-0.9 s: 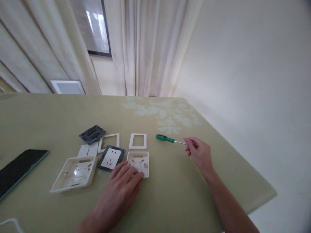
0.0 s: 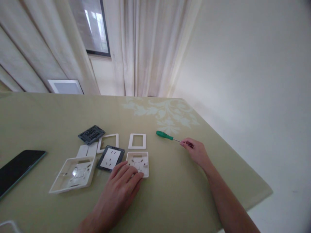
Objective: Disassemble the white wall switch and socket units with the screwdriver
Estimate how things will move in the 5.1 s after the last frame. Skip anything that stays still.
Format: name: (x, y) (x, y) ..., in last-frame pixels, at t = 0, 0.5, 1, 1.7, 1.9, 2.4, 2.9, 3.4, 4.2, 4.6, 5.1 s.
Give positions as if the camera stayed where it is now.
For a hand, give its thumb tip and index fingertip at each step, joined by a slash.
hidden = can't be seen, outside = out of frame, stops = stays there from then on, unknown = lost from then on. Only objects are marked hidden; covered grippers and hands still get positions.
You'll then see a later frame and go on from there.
green-handled screwdriver: (171, 138) (171, 139) (168, 145) (166, 144) (166, 144) (165, 145) (184, 131) (176, 136) (170, 138) (167, 140) (166, 141)
small white square mounting box: (138, 164) (141, 171) (143, 181) (150, 195) stops
white five-hole socket with dark gray plate: (111, 159) (111, 159) (111, 159) (111, 159) (112, 158) (118, 157) (150, 189) (151, 192) stops
white square cover frame: (138, 141) (138, 141) (138, 141) (138, 141) (138, 141) (138, 141) (138, 141) (138, 141) (138, 141) (133, 147) (142, 146)
left hand: (139, 176)/(144, 177) (144, 184)/(152, 185) (146, 188)/(149, 173) (124, 165)/(128, 148) (106, 168)/(122, 146) (125, 165)/(125, 145) (155, 203)/(158, 173) (154, 204)/(158, 175) (136, 150)/(139, 138) (130, 154)/(134, 141) (140, 147)/(141, 145)
right hand: (180, 142)/(181, 145) (182, 142)/(180, 148) (178, 146)/(179, 152) (175, 146)/(175, 151) (172, 148)/(173, 150) (169, 151)/(170, 149) (182, 138)/(177, 143) (177, 144)/(172, 146) (171, 148)/(166, 148) (169, 149)/(163, 151) (169, 149)/(164, 151)

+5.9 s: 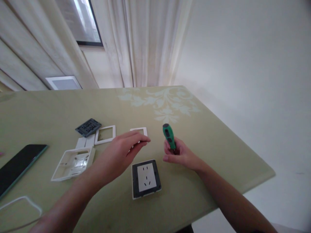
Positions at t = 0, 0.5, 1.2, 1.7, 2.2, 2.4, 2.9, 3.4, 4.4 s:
green-handled screwdriver: (171, 140) (167, 156) (162, 156) (163, 152) (164, 150) (163, 153) (167, 150) (168, 148) (166, 149)
small white square mounting box: (146, 179) (147, 181) (147, 181) (147, 181) (147, 181) (147, 181) (149, 181) (151, 181) (155, 180)
white five-hole socket with dark gray plate: (146, 177) (146, 177) (147, 177) (147, 177) (147, 176) (147, 177) (151, 177) (155, 177) (153, 175)
left hand: (145, 143)/(149, 143) (130, 171)/(137, 166) (130, 172)/(137, 166) (130, 173)/(138, 166) (130, 174)/(137, 167) (130, 174)/(137, 167) (132, 174)/(138, 168) (134, 175)/(139, 172) (136, 175)/(141, 175)
right hand: (163, 158)/(169, 149) (160, 181)/(158, 163) (154, 180)/(156, 164) (155, 175)/(163, 163) (151, 173)/(161, 160) (151, 171)/(162, 162) (155, 168)/(166, 159) (159, 165)/(168, 155) (154, 163)/(162, 158)

